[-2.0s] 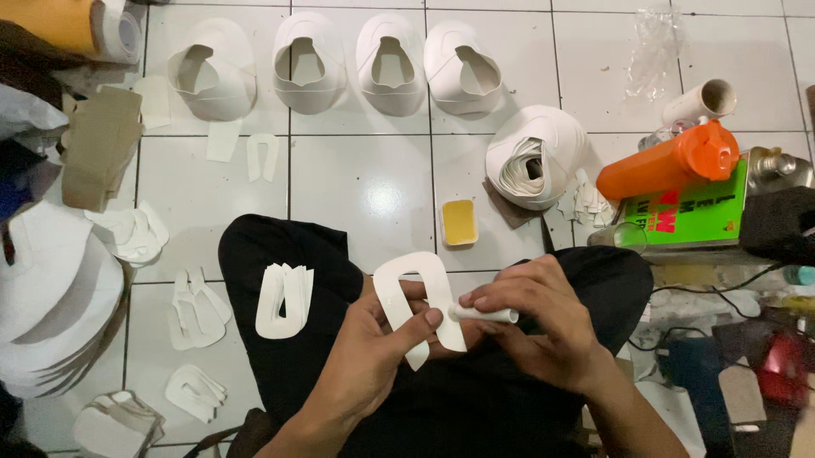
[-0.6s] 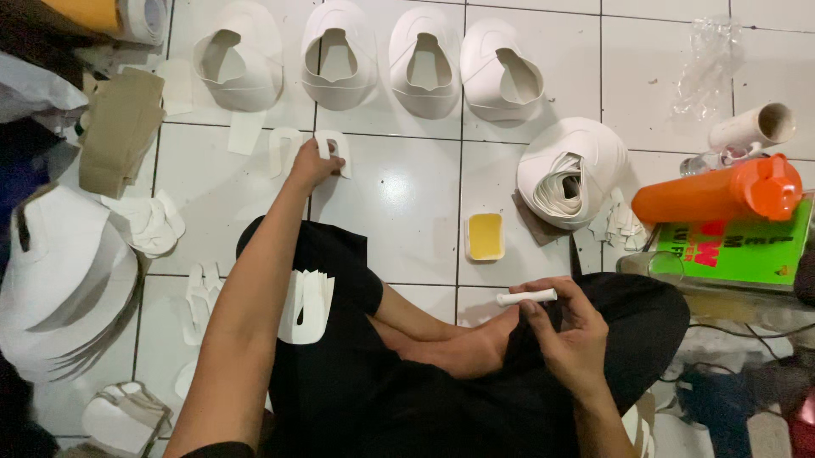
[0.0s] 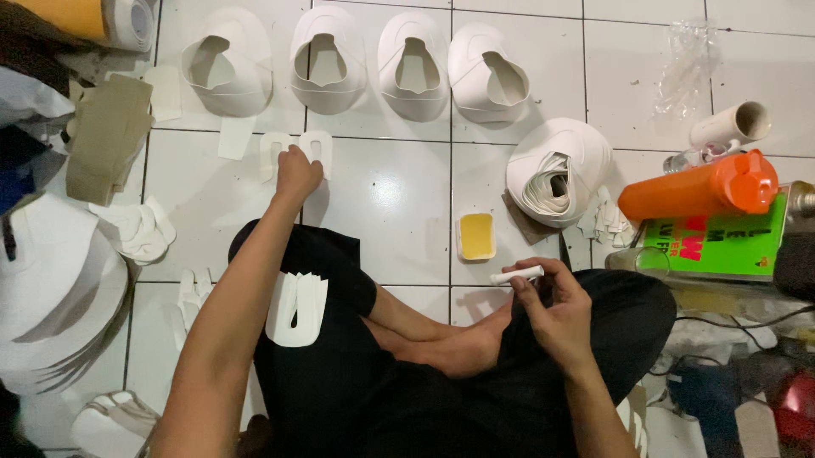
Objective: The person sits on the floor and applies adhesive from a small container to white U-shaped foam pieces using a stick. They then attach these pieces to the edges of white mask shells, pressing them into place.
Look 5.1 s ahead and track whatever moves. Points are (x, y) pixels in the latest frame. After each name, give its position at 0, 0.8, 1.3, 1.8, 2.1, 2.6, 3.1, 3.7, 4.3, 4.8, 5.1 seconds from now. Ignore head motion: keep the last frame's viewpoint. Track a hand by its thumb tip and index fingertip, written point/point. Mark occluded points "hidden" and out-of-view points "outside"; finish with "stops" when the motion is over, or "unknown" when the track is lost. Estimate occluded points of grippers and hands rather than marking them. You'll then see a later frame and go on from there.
white glue applicator stick: (517, 275) (482, 235) (491, 254) (492, 260) (495, 264) (541, 252) (544, 328) (548, 323) (545, 347) (554, 328) (550, 352)
white U-shaped foam piece: (294, 312) (294, 312) (283, 316) (300, 288) (361, 295) (429, 320) (467, 368) (477, 377) (481, 379) (483, 376) (477, 370)
left hand: (314, 166)/(292, 152) (296, 319)/(269, 310) (273, 322)/(265, 334) (300, 323)/(303, 286) (361, 298)/(366, 281) (445, 306)/(439, 310) (480, 347)/(484, 334) (493, 359)/(498, 349) (487, 350)/(493, 341) (489, 344)/(491, 339) (484, 340)/(483, 339)
right hand: (512, 278)/(519, 267) (476, 238)/(479, 228) (484, 257)/(492, 250) (481, 263)/(492, 272) (484, 262)/(499, 267) (549, 252)/(550, 241) (548, 335)/(566, 308) (554, 330)/(569, 300) (549, 355)/(562, 319) (558, 335)/(571, 305) (555, 358)/(563, 323)

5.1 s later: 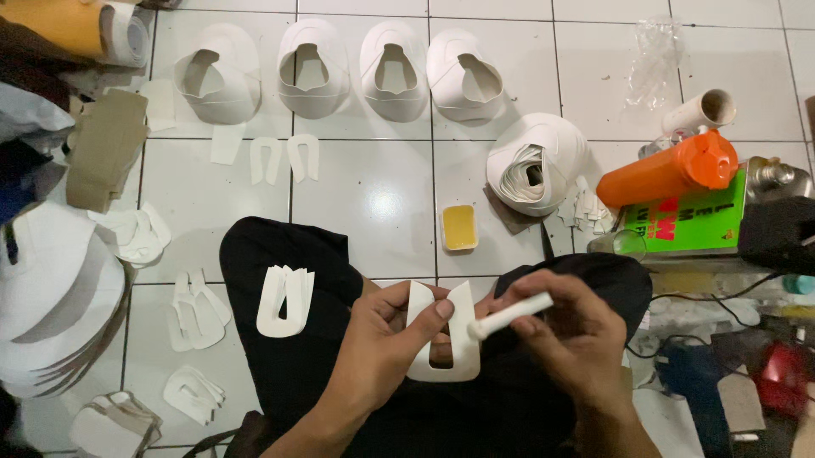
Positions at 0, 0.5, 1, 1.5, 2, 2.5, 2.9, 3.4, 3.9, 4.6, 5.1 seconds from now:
white glue applicator stick: (511, 316) (521, 364) (456, 360) (501, 338) (504, 293) (495, 300) (496, 319) (497, 323) (493, 309) (490, 315) (500, 307)
white U-shaped foam piece: (442, 333) (434, 318) (421, 293) (426, 308) (437, 318) (438, 321) (429, 313) (420, 305) (424, 305) (413, 299) (420, 307)
left hand: (447, 305)/(448, 306) (432, 284)/(437, 282) (421, 264)/(423, 259) (435, 310)/(433, 312) (452, 323)/(444, 317) (446, 318)/(446, 319) (437, 308)/(439, 307) (428, 301)/(430, 293) (440, 311)/(448, 294) (438, 315)/(443, 281) (446, 328)/(451, 293)
right hand: (515, 320)/(522, 289) (527, 369)/(519, 334) (459, 362)/(456, 333) (510, 341)/(504, 310) (510, 301)/(519, 275) (497, 307)/(499, 288) (495, 320)/(501, 300) (502, 326)/(502, 303) (495, 317)/(496, 294) (489, 319)/(493, 305) (502, 313)/(505, 298)

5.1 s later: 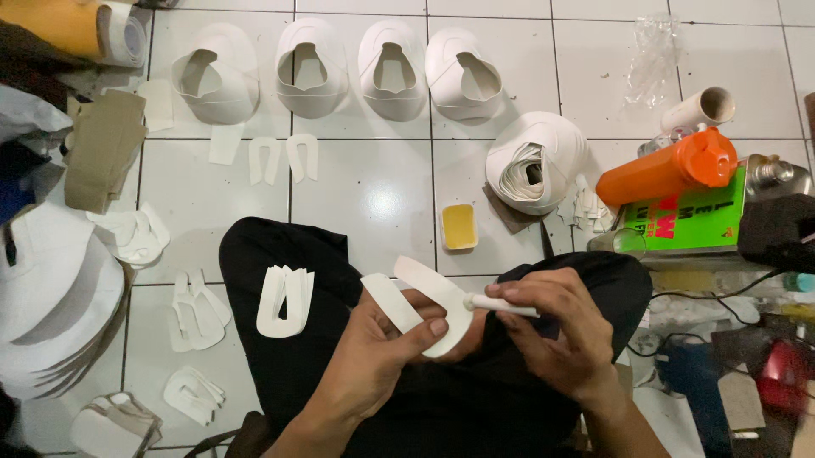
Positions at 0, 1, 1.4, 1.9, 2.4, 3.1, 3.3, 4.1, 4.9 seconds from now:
white glue applicator stick: (500, 305) (470, 344) (472, 344) (509, 371) (477, 222) (469, 225) (475, 235) (521, 224) (482, 286)
white U-shaped foam piece: (420, 307) (412, 297) (419, 268) (452, 330) (394, 301) (393, 306) (400, 311) (421, 324) (447, 352)
left hand: (446, 327)/(451, 292) (436, 308)/(443, 284) (418, 277)/(443, 250) (367, 306)/(394, 264) (400, 299)/(411, 280) (405, 290)/(406, 303) (413, 294)/(419, 292) (438, 313)/(437, 315) (466, 341)/(455, 348)
right hand: (502, 312)/(505, 297) (474, 351)/(476, 339) (485, 345)/(477, 319) (517, 372)/(498, 353) (479, 223)/(479, 213) (463, 229)/(470, 222) (468, 238)/(476, 234) (525, 230)/(529, 212) (487, 289)/(490, 260)

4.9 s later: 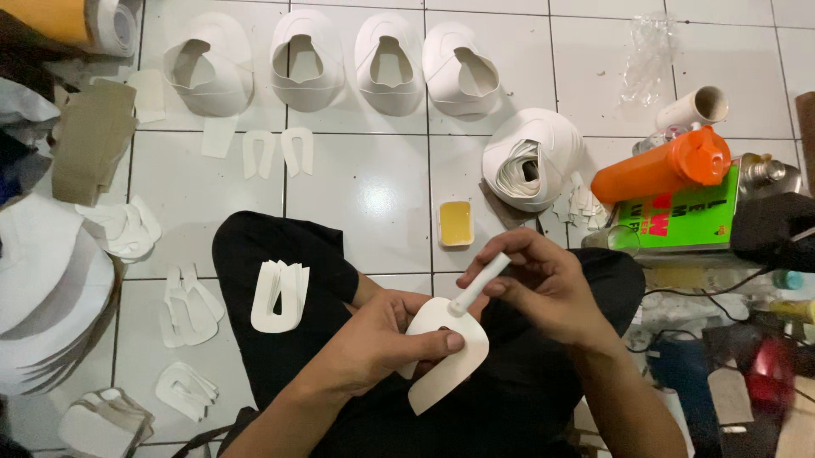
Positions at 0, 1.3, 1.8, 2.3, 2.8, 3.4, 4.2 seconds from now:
white glue applicator stick: (479, 284) (512, 303) (499, 369) (505, 335) (491, 297) (493, 304) (500, 345)
white U-shaped foam piece: (443, 350) (438, 333) (427, 306) (424, 311) (428, 316) (433, 313) (420, 296)
left hand: (463, 339)/(451, 346) (447, 312)/(455, 299) (432, 283)/(434, 272) (437, 311)/(437, 295) (441, 313)/(441, 287) (449, 322)/(446, 283) (433, 301)/(423, 270)
right hand: (484, 286)/(487, 258) (520, 305)/(528, 281) (507, 378)/(509, 343) (514, 336)/(514, 312) (492, 304)/(505, 281) (489, 312)/(501, 294) (495, 354)/(502, 338)

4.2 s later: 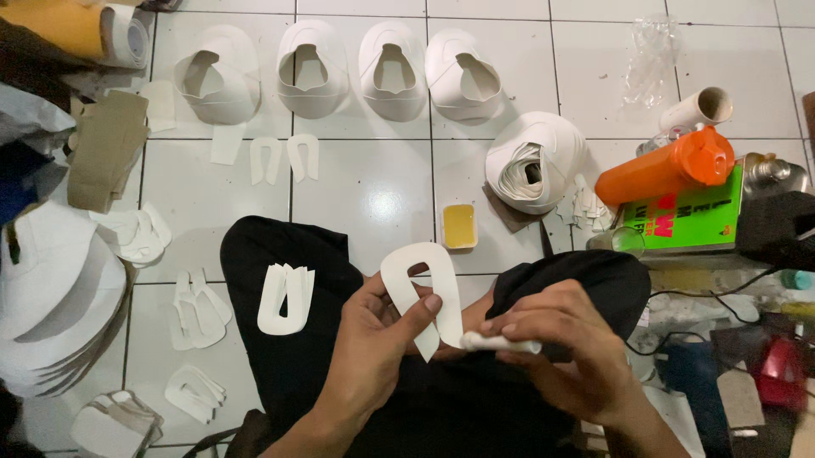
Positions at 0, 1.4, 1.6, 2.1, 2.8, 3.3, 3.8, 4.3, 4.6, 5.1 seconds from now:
white glue applicator stick: (500, 343) (509, 294) (518, 292) (507, 238) (463, 221) (463, 223) (476, 234) (482, 240) (480, 241) (472, 239)
white U-shaped foam piece: (423, 296) (359, 173) (347, 155) stops
white U-shaped foam piece: (284, 300) (284, 300) (284, 300) (284, 300) (284, 300) (284, 300) (249, 301) (355, 257) (388, 258) (367, 270)
left hand: (435, 301)/(426, 271) (368, 174)/(352, 156) (356, 160)/(340, 143) (349, 162)/(345, 162) (276, 302)/(245, 297) (270, 303)/(258, 308) (225, 301)/(230, 311) (334, 269)/(348, 239) (363, 260)/(382, 242) (362, 251)/(380, 255)
right hand: (496, 353)/(503, 336) (509, 299)/(522, 283) (520, 298)/(531, 283) (506, 240)/(518, 231) (457, 224)/(463, 218) (458, 225)/(464, 221) (474, 230)/(485, 233) (482, 231)/(492, 243) (478, 238)/(489, 240) (472, 233)/(483, 245)

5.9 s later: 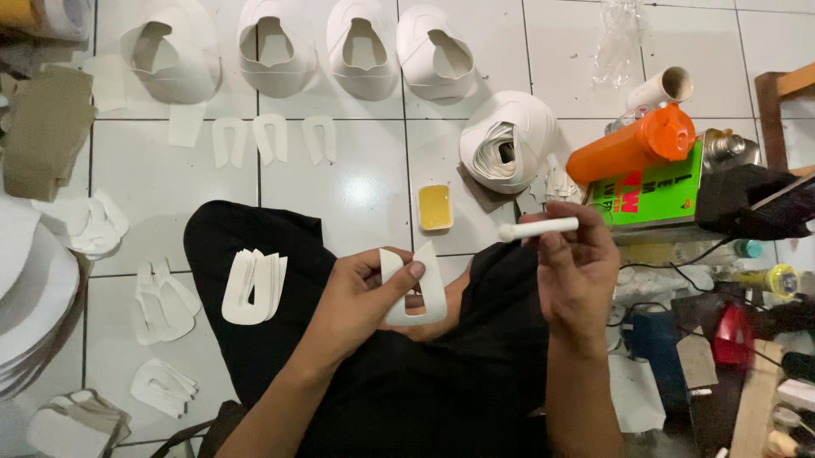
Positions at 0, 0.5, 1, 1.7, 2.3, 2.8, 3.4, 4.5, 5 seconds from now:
white glue applicator stick: (539, 228) (497, 270) (495, 270) (510, 294) (483, 268) (496, 278) (489, 273) (491, 302) (494, 302)
white U-shaped foam piece: (414, 286) (431, 311) (436, 321) (432, 322) (420, 327) (425, 312) (435, 322) (429, 307) (428, 303)
left hand: (421, 266)/(424, 270) (442, 291)/(444, 280) (447, 300)/(449, 292) (443, 300)/(444, 298) (434, 300)/(436, 299) (435, 277)/(432, 283) (447, 305)/(437, 303) (440, 302)/(434, 307) (436, 295)/(439, 300)
right hand: (550, 236)/(556, 209) (504, 275)/(517, 251) (499, 275)/(511, 255) (516, 300)/(526, 276) (488, 272)/(486, 243) (504, 282)/(516, 262) (493, 277)/(503, 255) (492, 306)/(497, 279) (496, 305)/(502, 283)

